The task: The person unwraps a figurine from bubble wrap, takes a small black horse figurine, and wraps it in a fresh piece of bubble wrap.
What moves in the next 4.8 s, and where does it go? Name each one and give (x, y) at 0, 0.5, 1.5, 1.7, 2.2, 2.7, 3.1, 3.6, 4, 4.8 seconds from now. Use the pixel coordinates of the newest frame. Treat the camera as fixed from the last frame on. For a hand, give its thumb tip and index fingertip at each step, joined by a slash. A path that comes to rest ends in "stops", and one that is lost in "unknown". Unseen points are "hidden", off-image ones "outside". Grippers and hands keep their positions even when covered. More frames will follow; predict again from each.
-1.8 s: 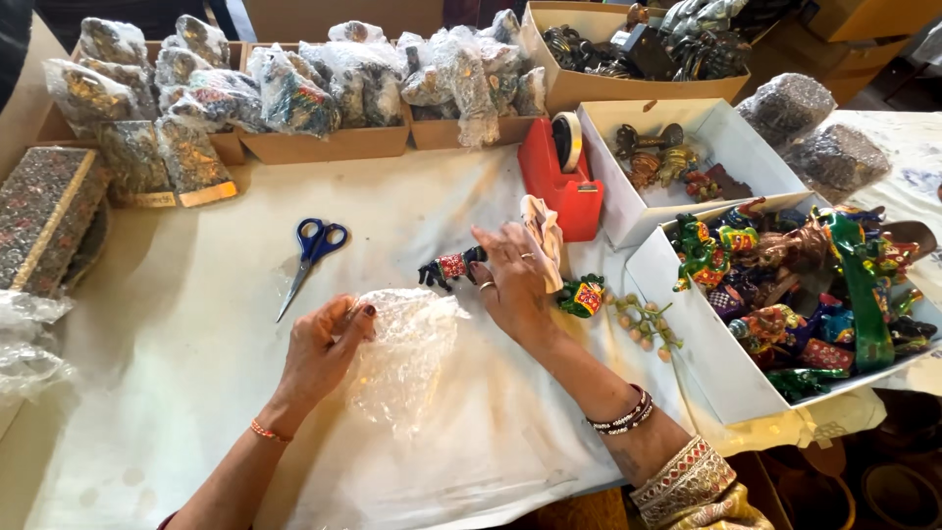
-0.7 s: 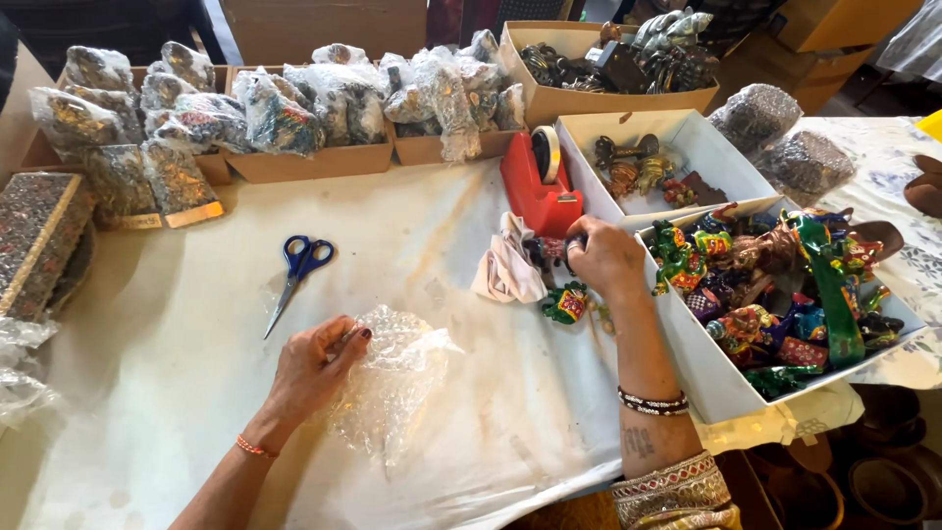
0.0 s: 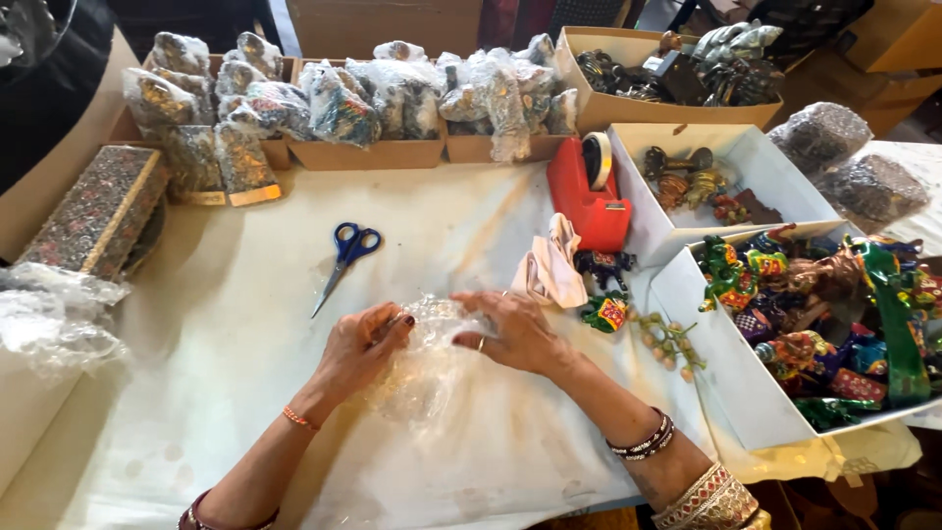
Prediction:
clear bubble wrap sheet: (424, 358) (419, 362) (424, 366) (432, 365) (445, 361) (450, 362) (456, 356) (444, 367) (450, 364) (431, 324)
left hand: (410, 320)/(401, 336) (410, 316)/(403, 273) (415, 319)/(412, 320) (436, 343)/(432, 330) (445, 348)/(442, 328) (442, 355)/(442, 337) (443, 354)/(441, 346) (443, 349)/(438, 333) (438, 354)/(442, 339) (411, 310)/(407, 291)
right hand: (463, 337)/(462, 301) (470, 325)/(464, 313) (467, 337)/(461, 330) (469, 339)/(456, 321) (473, 334)/(467, 325) (480, 339)/(461, 321) (480, 317)/(472, 311) (467, 337)/(458, 326) (482, 332)/(464, 322) (453, 341)/(458, 320)

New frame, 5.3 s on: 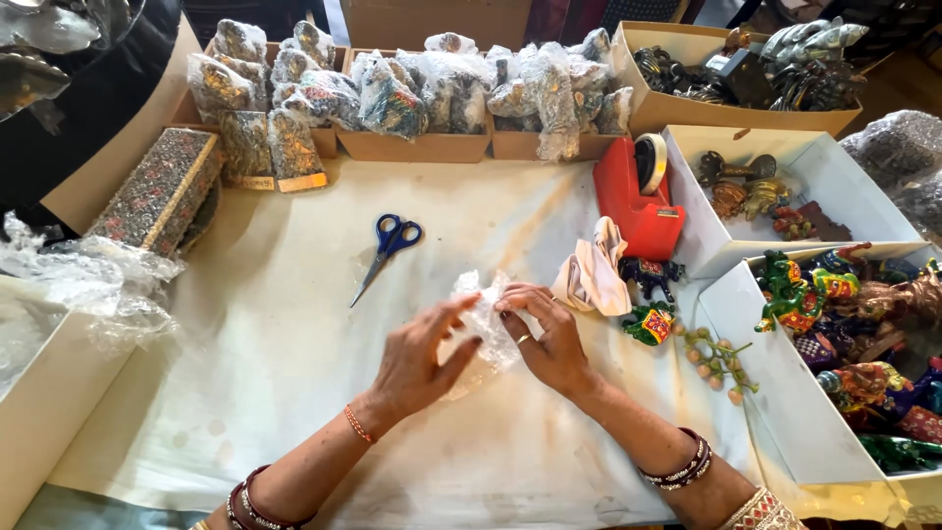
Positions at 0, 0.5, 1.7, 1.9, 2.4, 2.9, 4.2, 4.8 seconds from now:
clear bubble wrap sheet: (480, 324) (473, 351) (494, 343) (495, 346) (462, 344) (436, 317) (470, 322) (480, 315)
left hand: (477, 344)/(475, 293) (462, 330)/(456, 318) (462, 324)/(451, 328) (449, 313)/(451, 323) (427, 299)/(423, 308) (391, 279)/(397, 279) (461, 364)/(483, 361) (459, 349)/(450, 311)
right hand: (506, 319)/(500, 307) (507, 337)/(495, 326) (531, 292)/(525, 292) (539, 277)/(532, 282) (495, 339)/(504, 323) (528, 296)/(531, 276) (498, 326)/(502, 310) (506, 324)/(523, 292)

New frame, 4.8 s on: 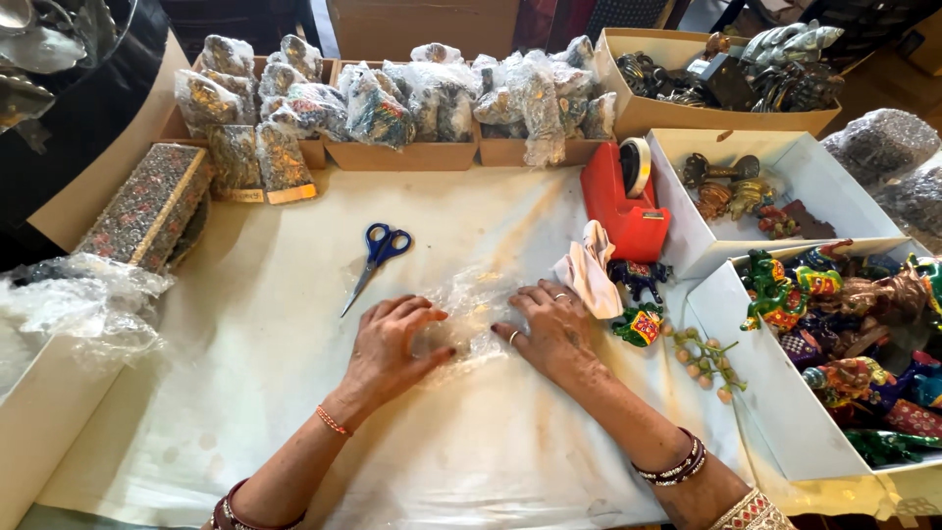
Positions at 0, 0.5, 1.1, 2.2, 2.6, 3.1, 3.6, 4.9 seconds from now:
small black horse figurine: (640, 277) (640, 277) hidden (619, 257) (517, 305) (495, 328) (496, 303) (519, 289)
clear bubble wrap sheet: (471, 321) (473, 319) (484, 319) (486, 326) (467, 339) (468, 341) (475, 316) (483, 322)
left hand: (450, 355)/(440, 317) (464, 392)/(448, 302) (463, 387)/(473, 335) (465, 388)/(473, 335) (468, 386)/(468, 318) (423, 373)/(444, 349) (473, 388)/(471, 362) (493, 416)/(505, 355)
right hand: (498, 329)/(514, 297) (472, 363)/(464, 317) (613, 270)/(612, 265) (607, 271)/(630, 250) (509, 316)/(530, 295) (499, 351)/(490, 305) (511, 313)/(507, 282) (533, 298)/(534, 269)

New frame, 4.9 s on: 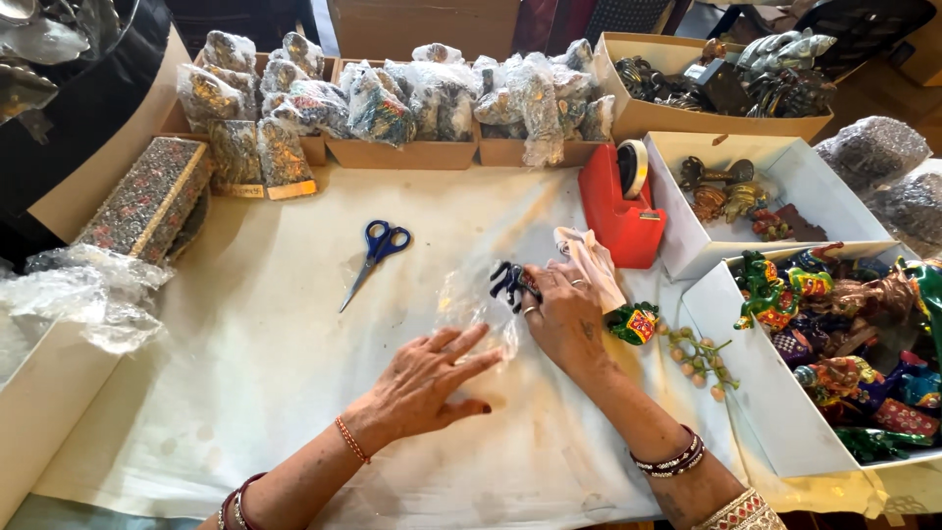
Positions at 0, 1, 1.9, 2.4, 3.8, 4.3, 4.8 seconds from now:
small black horse figurine: (515, 284) (481, 314) (497, 315) (501, 316) (489, 318) stops
clear bubble wrap sheet: (480, 317) (489, 303) (490, 297) (496, 306) stops
left hand: (489, 409)/(501, 348) (458, 381)/(464, 362) (482, 337)/(479, 328) (477, 305)/(462, 299) (474, 307)/(446, 241) (475, 315)/(480, 301) (478, 331)/(485, 308)
right hand: (529, 294)/(530, 266) (496, 323)/(489, 293) (494, 324)/(490, 298) (486, 326)/(492, 302) (509, 312)/(504, 302) (502, 310)/(523, 250) (507, 315)/(511, 302)

